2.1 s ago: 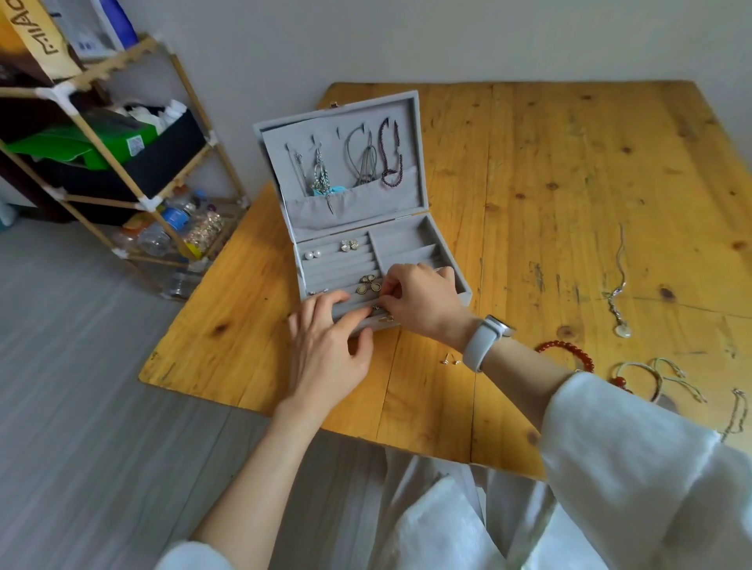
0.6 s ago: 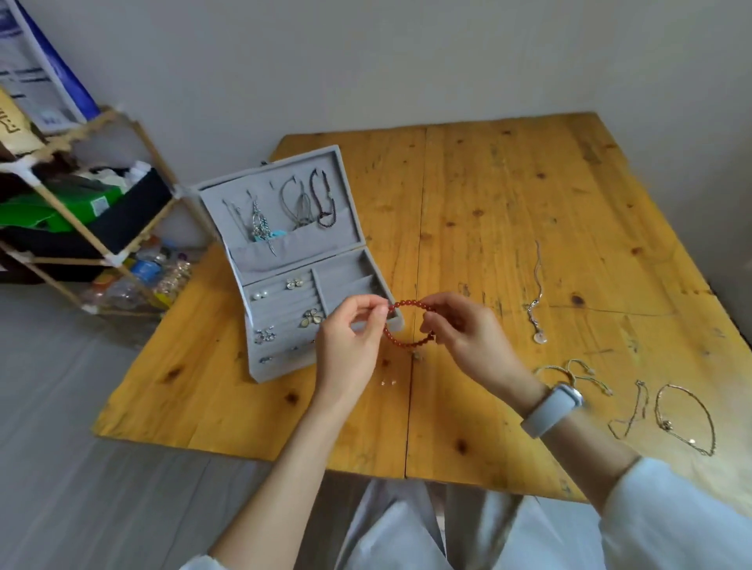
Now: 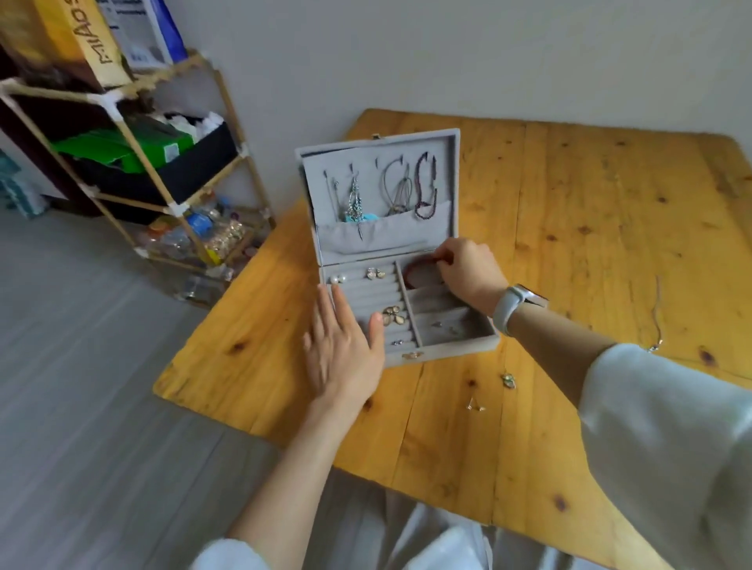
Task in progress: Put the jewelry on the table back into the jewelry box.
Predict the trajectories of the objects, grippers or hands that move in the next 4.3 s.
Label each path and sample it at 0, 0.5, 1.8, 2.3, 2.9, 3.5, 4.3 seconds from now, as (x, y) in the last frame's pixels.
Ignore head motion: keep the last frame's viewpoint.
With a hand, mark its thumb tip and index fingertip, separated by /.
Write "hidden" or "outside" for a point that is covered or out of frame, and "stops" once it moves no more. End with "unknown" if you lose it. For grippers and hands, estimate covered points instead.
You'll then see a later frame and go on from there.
tiny stud earring: (470, 407) (470, 407) hidden (368, 330) (368, 333) (365, 335) hidden
tiny stud earring: (481, 408) (481, 408) (495, 386) (456, 364) (420, 331) (394, 312) (368, 335)
left hand: (373, 310)/(330, 280) (372, 314)/(335, 282) (465, 401)/(461, 404) (364, 335)/(375, 331) (362, 324)/(372, 328) (354, 341)/(358, 332) (352, 349)/(329, 317)
right hand: (448, 259)/(437, 253) (475, 277)/(460, 267) (500, 393)/(494, 388) (462, 368)/(457, 365) (424, 334)/(418, 332) (403, 314)/(397, 313) (375, 330)/(371, 331)

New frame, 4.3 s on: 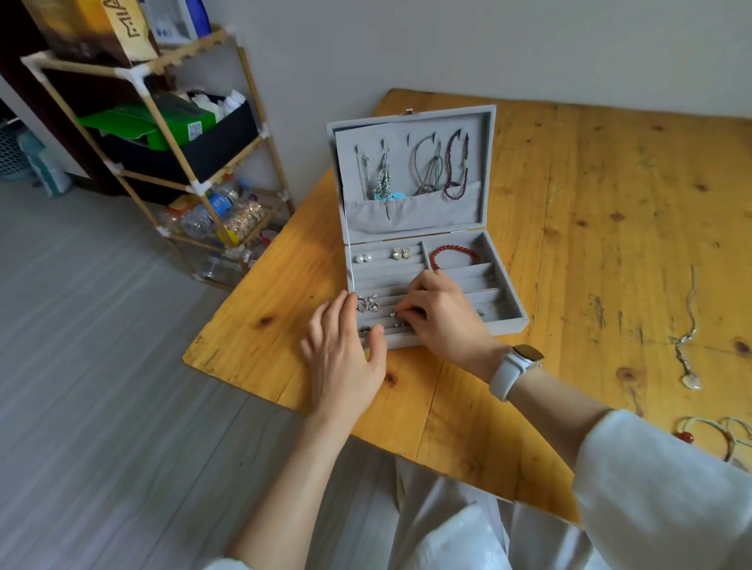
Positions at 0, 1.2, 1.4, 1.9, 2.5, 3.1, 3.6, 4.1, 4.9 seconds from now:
cord bracelet with red beads: (711, 437) (687, 435) (678, 407) (499, 270) (478, 281) stops
thin chain bracelet: outside outside outside outside outside outside outside (740, 399) (483, 299)
left hand: (379, 326)/(356, 295) (650, 437)/(628, 388) (623, 426)/(613, 400) (454, 312)/(433, 292) (478, 326)/(462, 289) (705, 461)/(674, 414) (711, 464)/(681, 418) (726, 433)/(733, 407) (463, 295)/(449, 284)
right hand: (402, 308)/(397, 309) (708, 410)/(704, 404) (705, 385)/(694, 385) (506, 253)/(493, 249) (527, 282)/(511, 270) outside outside outside (511, 286)/(497, 284)

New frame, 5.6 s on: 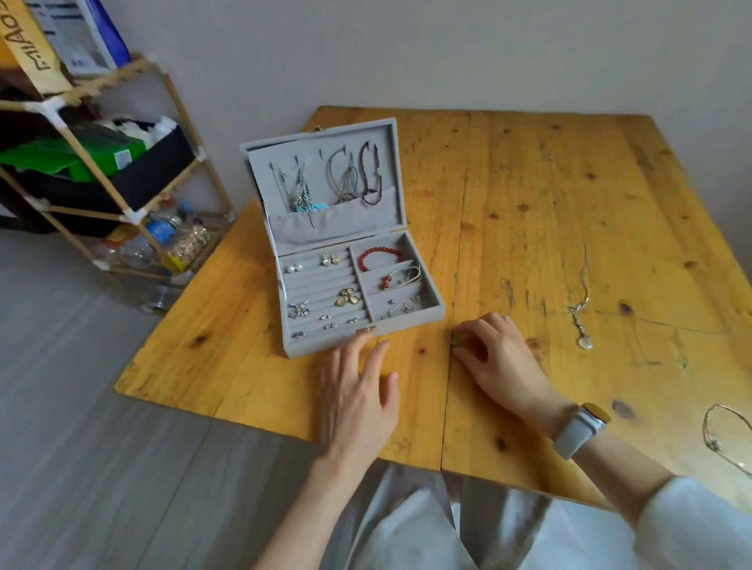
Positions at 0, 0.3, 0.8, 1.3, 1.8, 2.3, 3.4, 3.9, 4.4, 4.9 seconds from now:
small silver charm: (496, 351) (515, 354) (550, 358) (603, 280) (638, 229) (663, 192) stops
silver pendant necklace: (579, 306) (579, 306) (579, 306) (579, 306) hidden hidden (572, 314) (676, 212) (687, 214) (690, 210)
left hand: (394, 371)/(387, 348) (408, 379)/(408, 366) (550, 367)/(557, 359) (602, 270)/(606, 275) (660, 187)/(655, 189) (660, 181)/(653, 179) (544, 269)/(539, 251) (586, 246)/(574, 230) (643, 229)/(629, 207) (641, 230)/(627, 210)
right hand: (455, 346)/(454, 327) (470, 344)/(465, 339) (557, 358)/(552, 361) (669, 286)/(664, 288) (688, 190)/(680, 191) (680, 185)/(671, 186) (584, 280)/(587, 288) (698, 191)/(680, 189) (730, 173)/(706, 174) (728, 197)/(704, 197)

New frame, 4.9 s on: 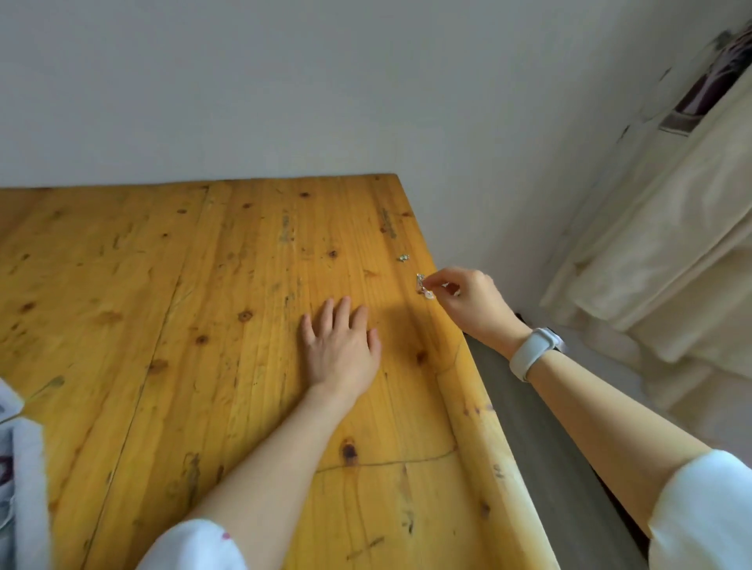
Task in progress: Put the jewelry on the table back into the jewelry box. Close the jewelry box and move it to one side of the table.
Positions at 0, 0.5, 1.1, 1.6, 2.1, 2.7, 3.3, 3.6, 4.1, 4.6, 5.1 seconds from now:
gray jewelry box: (21, 482) (21, 482) (21, 482) (21, 482) (21, 482) (21, 482) (8, 467) outside outside outside (10, 481)
thin metal bangle with charm: hidden outside (456, 382) (435, 319) (435, 321) (441, 314) (441, 314) (441, 314) (441, 314) (441, 314) hidden
left hand: (375, 325)/(364, 298) (390, 503)/(375, 438) (381, 420)/(373, 383) (394, 369)/(386, 330) (392, 371)/(384, 332) (102, 509)/(118, 470) outside outside outside outside outside
right hand: (437, 281)/(421, 280) outside (481, 375)/(462, 369) (469, 311)/(451, 303) (459, 345)/(450, 315) (226, 465)/(213, 449) outside outside outside outside outside

